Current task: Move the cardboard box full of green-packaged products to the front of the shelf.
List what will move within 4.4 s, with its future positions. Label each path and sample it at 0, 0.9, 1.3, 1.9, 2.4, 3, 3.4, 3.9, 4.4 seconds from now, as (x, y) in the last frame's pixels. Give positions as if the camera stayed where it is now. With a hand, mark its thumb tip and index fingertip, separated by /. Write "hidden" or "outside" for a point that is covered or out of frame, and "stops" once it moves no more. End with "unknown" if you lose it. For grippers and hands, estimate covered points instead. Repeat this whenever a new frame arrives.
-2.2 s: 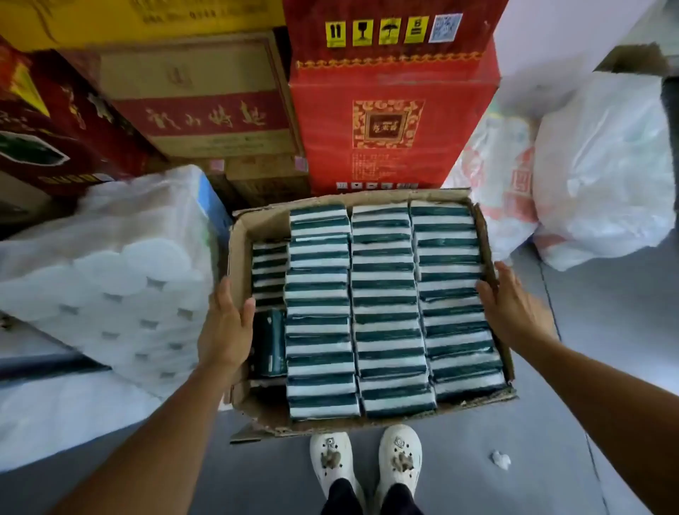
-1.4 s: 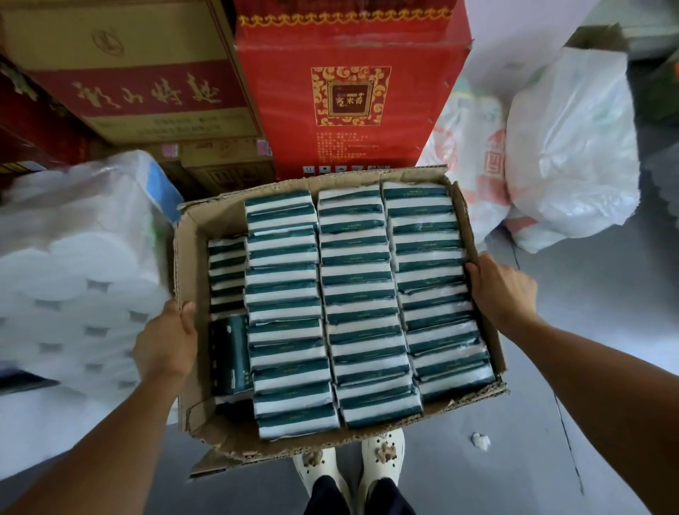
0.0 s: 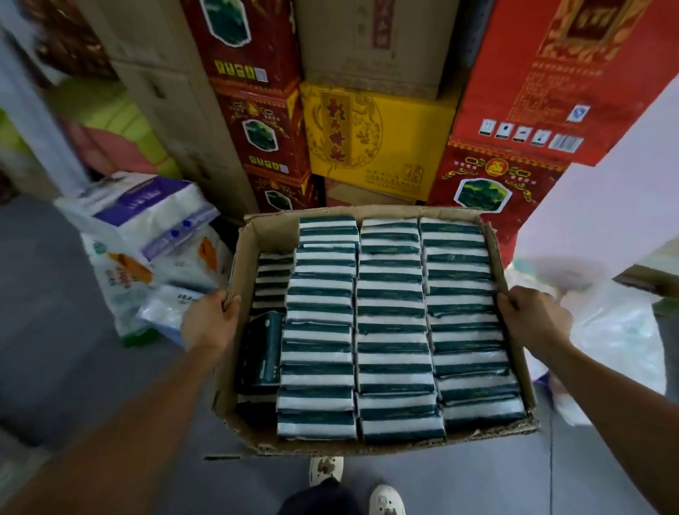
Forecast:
open cardboard box of green packs: (373, 331) (159, 390) outside outside outside hidden hidden hidden hidden
left hand: (235, 297)/(225, 314) outside outside outside unknown
right hand: (504, 294)/(515, 314) (234, 254)/(253, 263) (49, 296)/(75, 300) outside outside unknown

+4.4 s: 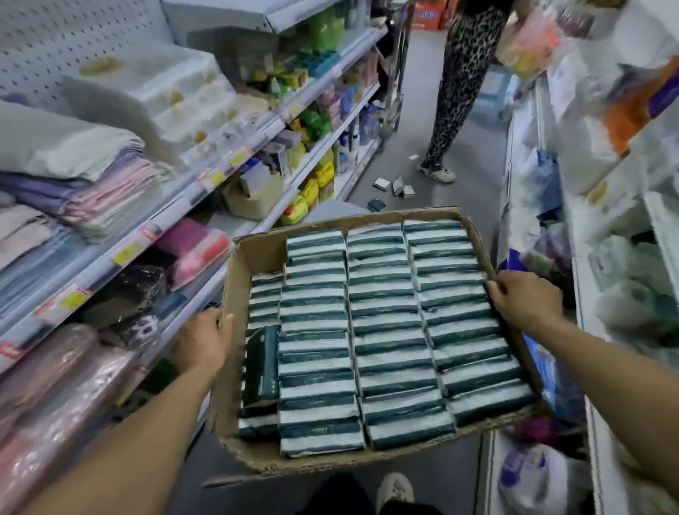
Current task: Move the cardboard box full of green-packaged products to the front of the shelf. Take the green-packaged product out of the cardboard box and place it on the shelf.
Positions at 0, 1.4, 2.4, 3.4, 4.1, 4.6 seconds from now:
open cardboard box of green packs: (369, 338) (348, 181) (339, 186) stops
green and white tissue pack: (261, 366) (261, 366) (261, 366) (316, 218) (321, 195) (330, 108)
green and white tissue pack: hidden hidden hidden (327, 185) (331, 146) (348, 70)
left hand: (229, 316)/(221, 335) (299, 220)/(308, 230) (296, 222)/(295, 233) (331, 226)/(312, 211) (316, 192)/(322, 192) (329, 102)/(332, 102)
right hand: (492, 283)/(502, 297) (362, 143)/(370, 144) (352, 152)/(356, 154) (346, 197)/(340, 195) (328, 152)/(332, 152) (346, 72)/(336, 77)

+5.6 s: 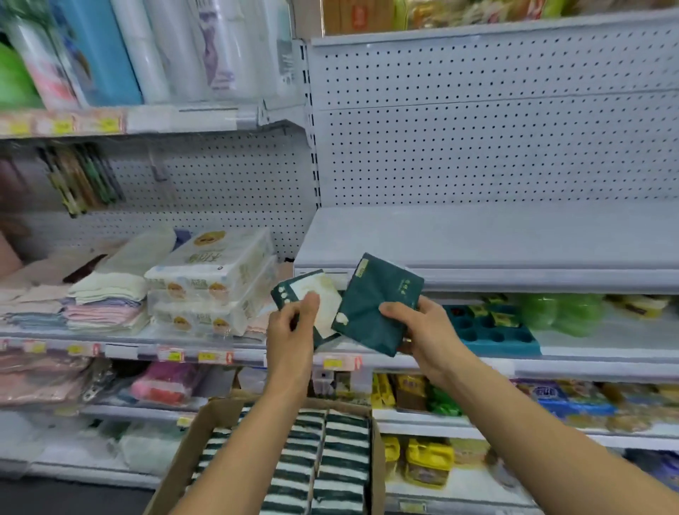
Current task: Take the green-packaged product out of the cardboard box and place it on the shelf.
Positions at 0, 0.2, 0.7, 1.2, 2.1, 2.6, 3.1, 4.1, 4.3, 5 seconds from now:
green and white tissue pack: (309, 305) (304, 281) (303, 246) (301, 216) (323, 218) (342, 210) (393, 206) (384, 198) (377, 195) (377, 195)
green and white tissue pack: (378, 304) (380, 242) (369, 226) (354, 201) (346, 175) (346, 175) (346, 190) (344, 197) stops
left hand: (317, 291)/(324, 305) (307, 288)/(293, 252) (296, 244)/(287, 232) (301, 209)/(288, 202) (307, 197)/(312, 200) (327, 180)/(328, 192) (342, 194)/(331, 176) (345, 191)/(322, 176) (352, 198)/(332, 179) (246, 385)/(238, 369)
right hand: (379, 308)/(383, 298) (380, 244)/(393, 238) (371, 220)/(374, 209) (357, 209)/(352, 190) (328, 205)/(325, 192) (346, 197)/(345, 202) (403, 194)/(404, 186) (393, 188)/(403, 170) (380, 198)/(387, 179) (284, 380)/(282, 361)

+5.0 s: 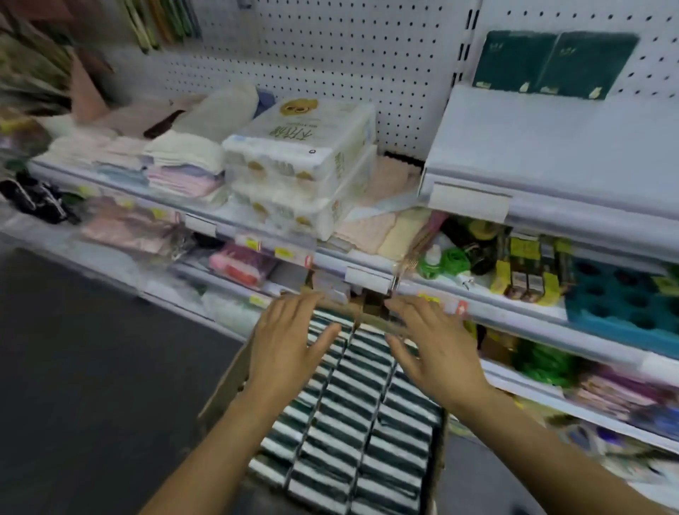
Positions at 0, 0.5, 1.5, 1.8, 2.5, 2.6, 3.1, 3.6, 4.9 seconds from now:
green and white tissue pack: hidden hidden (319, 341) (332, 319) (541, 288) (612, 275) outside outside (660, 69)
green and white tissue pack: hidden hidden (297, 390) (307, 363) (409, 274) (428, 257) (548, 153) (521, 117) (598, 138)
left hand: (337, 323)/(325, 295) (276, 388)/(270, 373) (273, 375)/(268, 372) (272, 342)/(276, 354) (503, 277)/(513, 288) (583, 262)/(573, 282) outside (612, 79)/(575, 49) outside
right hand: (386, 332)/(385, 302) (327, 366)/(328, 360) (338, 340)/(341, 343) (356, 323)/(362, 329) (632, 289)/(582, 316) outside/(645, 297) outside outside outside

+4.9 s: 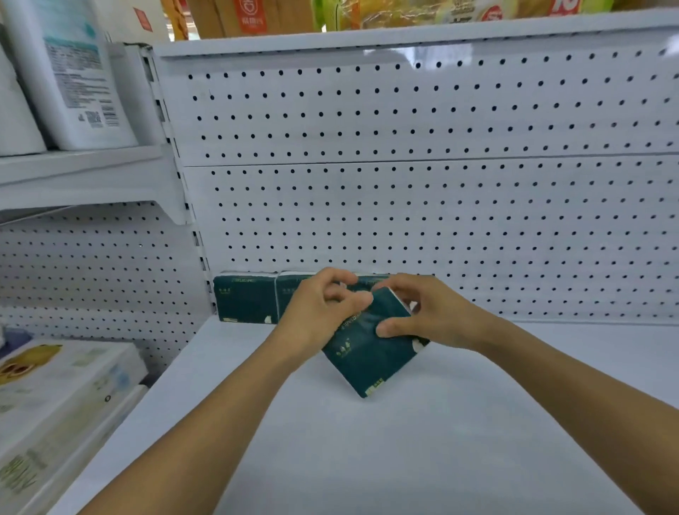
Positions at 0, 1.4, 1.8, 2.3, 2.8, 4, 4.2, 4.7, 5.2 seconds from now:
green and white tissue pack: (371, 342) (447, 301) (437, 298) stops
green and white tissue pack: hidden hidden hidden hidden hidden outside outside outside (257, 451)
left hand: (369, 293)/(360, 279) (393, 317)/(379, 265) (345, 468)/(321, 407) outside outside outside outside outside outside
right hand: (375, 327)/(371, 300) (474, 307)/(493, 271) (424, 444)/(425, 379) outside outside outside outside outside outside

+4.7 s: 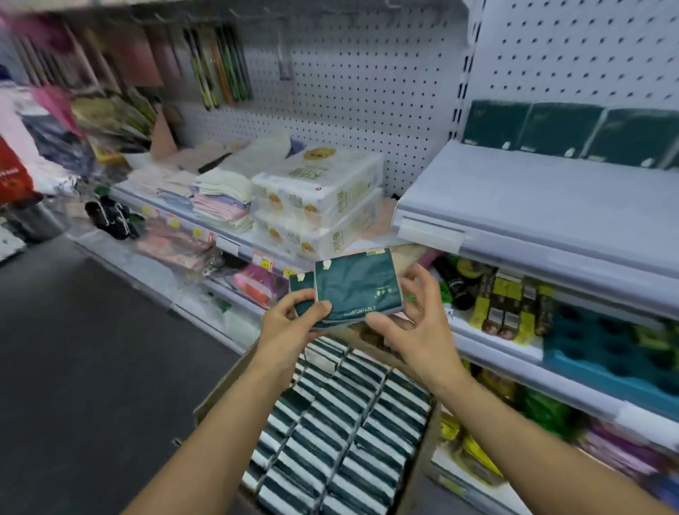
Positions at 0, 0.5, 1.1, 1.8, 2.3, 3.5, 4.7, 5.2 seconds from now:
green and white tissue pack: (358, 285) (574, 180) outside outside stops
green and white tissue pack: (303, 294) (471, 184) outside outside outside outside outside hidden
left hand: (329, 305)/(322, 295) (457, 188)/(462, 177) outside outside outside outside outside (439, 310)/(421, 254)
right hand: (366, 316)/(403, 267) (602, 173)/(597, 178) outside outside outside outside outside (488, 306)/(498, 261)

